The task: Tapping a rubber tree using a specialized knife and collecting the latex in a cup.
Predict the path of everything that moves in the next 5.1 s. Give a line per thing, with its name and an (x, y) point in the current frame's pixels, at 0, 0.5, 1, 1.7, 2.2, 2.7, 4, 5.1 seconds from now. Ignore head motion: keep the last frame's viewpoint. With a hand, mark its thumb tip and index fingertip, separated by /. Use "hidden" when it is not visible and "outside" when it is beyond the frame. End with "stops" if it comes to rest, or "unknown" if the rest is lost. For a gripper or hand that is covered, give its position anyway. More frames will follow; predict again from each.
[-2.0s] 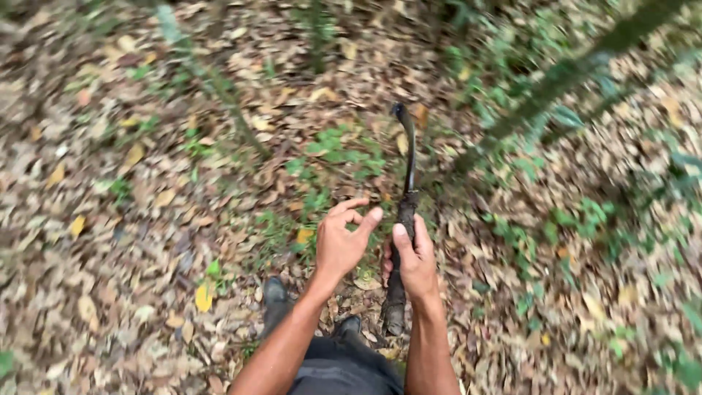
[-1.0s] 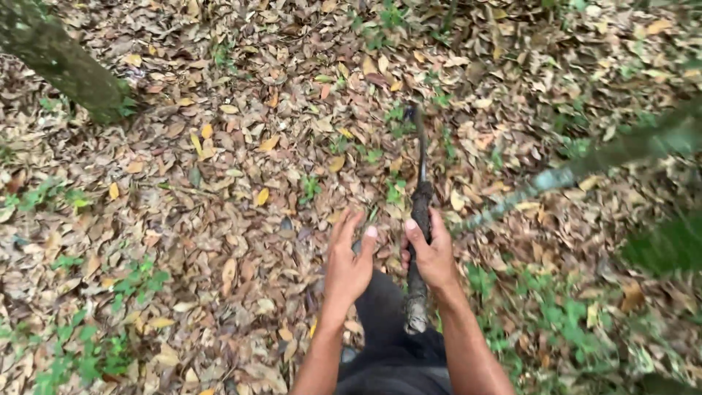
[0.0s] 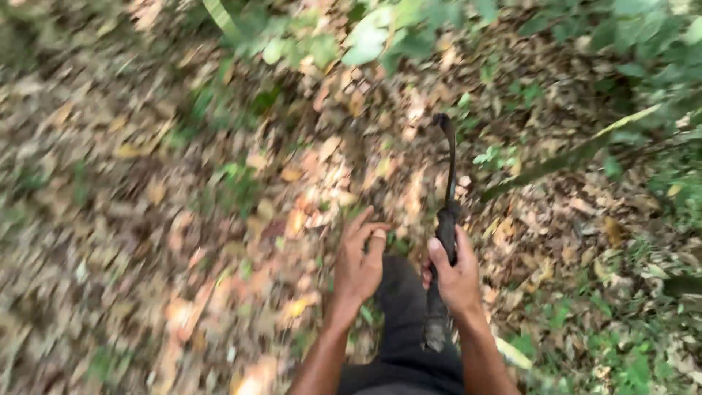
curved rubber tapping knife with wrapped handle: (448, 222) outside outside outside outside outside outside outside
left hand: (380, 231)/(385, 228) outside outside outside outside outside outside outside
right hand: (429, 241)/(433, 235) outside outside outside outside outside outside outside

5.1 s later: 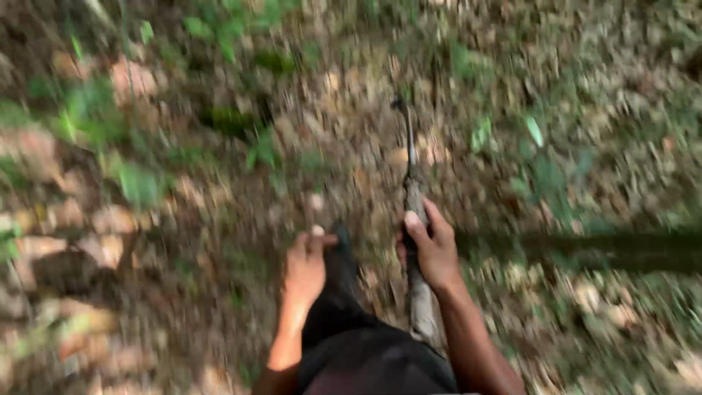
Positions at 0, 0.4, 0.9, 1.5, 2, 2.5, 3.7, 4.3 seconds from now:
curved rubber tapping knife with wrapped handle: (414, 202) outside outside outside outside outside outside outside
left hand: (315, 232)/(325, 240) outside outside outside outside outside outside outside
right hand: (410, 222)/(410, 200) outside outside outside outside outside outside outside

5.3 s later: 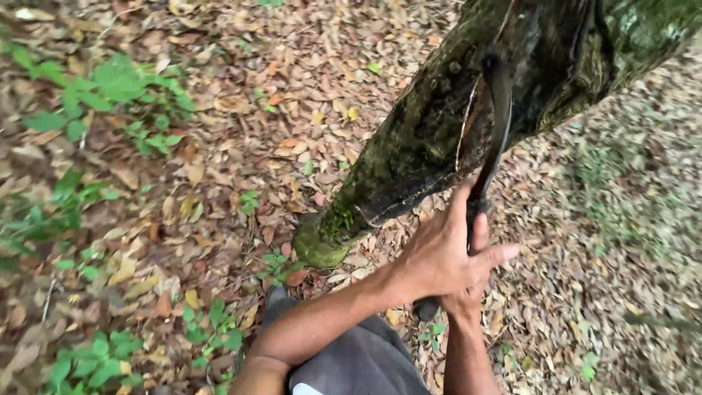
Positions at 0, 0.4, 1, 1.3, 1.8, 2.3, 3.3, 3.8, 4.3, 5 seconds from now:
curved rubber tapping knife with wrapped handle: (478, 200) (485, 216) (441, 213) (432, 213) (454, 219) (472, 205) (493, 105) (498, 103) (493, 100) (492, 107)
left hand: (518, 253)/(480, 171) (517, 270)/(490, 190) (456, 255)/(439, 183) (434, 254)/(429, 193) (426, 246)/(428, 179) (471, 84)/(468, 74) (497, 150)/(501, 82) (483, 147)/(503, 91) (474, 134)/(492, 94) (474, 140)/(491, 95)
right hand: (461, 252)/(480, 217) (474, 269)/(482, 243) (417, 266)/(446, 236) (400, 263)/(427, 238) (428, 252)/(447, 233) (417, 239)/(477, 227) (423, 159)/(484, 120) (431, 152)/(453, 127) (427, 159)/(432, 135) (432, 177)/(451, 144)

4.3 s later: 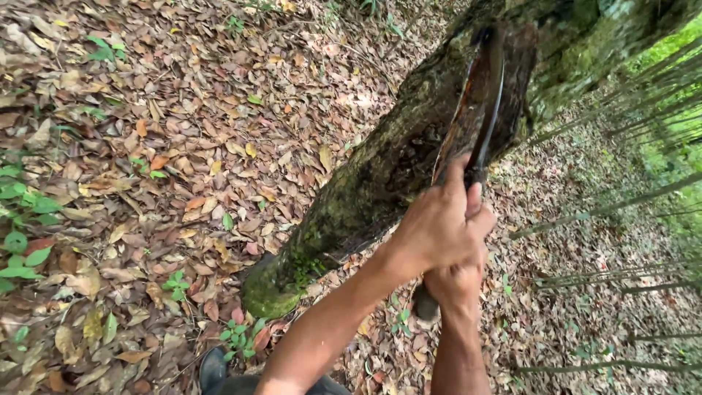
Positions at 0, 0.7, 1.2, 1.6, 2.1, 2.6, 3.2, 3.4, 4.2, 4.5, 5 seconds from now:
curved rubber tapping knife with wrapped handle: (475, 173) (472, 176) (476, 192) (472, 193) (468, 203) (463, 210) (451, 216) (454, 219) (453, 220) (452, 225) (461, 246)
left hand: (481, 209)/(469, 167) (479, 210)/(469, 167) (488, 222)/(476, 184) (484, 222)/(468, 186) (481, 232)/(466, 196) (472, 235)/(453, 197) (461, 238)/(449, 201) (464, 242)/(451, 199) (463, 244)/(455, 210) (460, 247)/(451, 216) (472, 266)/(462, 235)
right hand: (432, 226)/(429, 205) (437, 236)/(445, 207) (444, 253)/(463, 223) (444, 248)/(451, 216) (446, 248)/(445, 235) (443, 263)/(445, 238) (441, 246)/(426, 250) (450, 243)/(434, 250) (447, 247)/(434, 246) (442, 253)/(435, 252) (442, 285)/(441, 275)

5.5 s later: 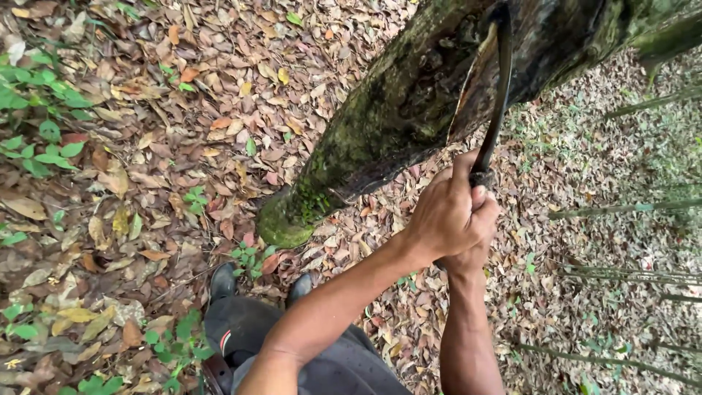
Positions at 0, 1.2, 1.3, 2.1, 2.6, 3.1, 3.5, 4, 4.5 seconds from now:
curved rubber tapping knife with wrapped handle: (480, 171) (481, 182) (480, 182) (488, 181) (471, 178) (473, 171) (473, 184) (481, 190) (477, 175)
left hand: (483, 200)/(482, 162) (493, 205)/(479, 165) (492, 204)/(480, 166) (500, 207)/(487, 166) (476, 210)/(471, 174) (478, 197)/(468, 186) (482, 208)/(469, 199) (495, 215)/(484, 207) (491, 196)/(478, 184)
right hand: (461, 204)/(455, 198) (457, 223)/(458, 209) (459, 220)/(459, 209) (452, 229)/(457, 209) (429, 222)/(437, 208) (432, 223)/(450, 198) (423, 239)/(447, 204) (441, 235)/(456, 214) (443, 216)/(454, 200)

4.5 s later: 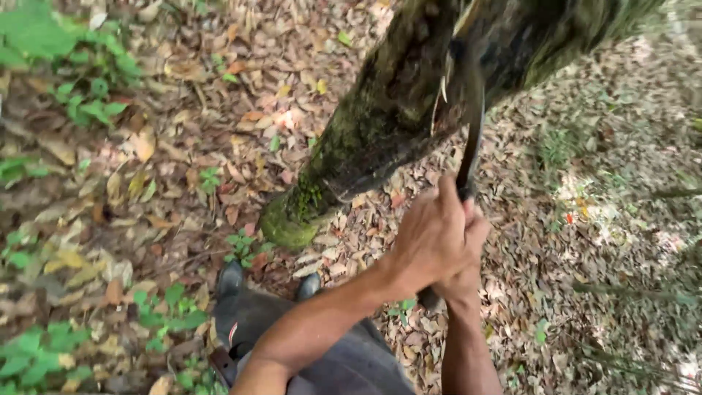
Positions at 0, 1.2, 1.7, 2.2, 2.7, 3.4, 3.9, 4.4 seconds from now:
curved rubber tapping knife with wrapped handle: (465, 187) (457, 188) (457, 204) (471, 200) (479, 205) (475, 169) (473, 153) (497, 149)
left hand: (477, 213)/(466, 198) (475, 209)/(460, 198) (473, 223)/(454, 201) (485, 210)/(458, 195) (498, 220)/(478, 211) (501, 179)/(478, 170) (507, 163)/(474, 151) (427, 152)/(408, 147)
right hand: (420, 225)/(437, 211) (435, 236)/(439, 218) (447, 241)/(453, 212) (476, 259)/(475, 229) (475, 265)/(470, 238) (482, 203)/(477, 184) (474, 185)/(465, 169) (503, 183)/(502, 149)

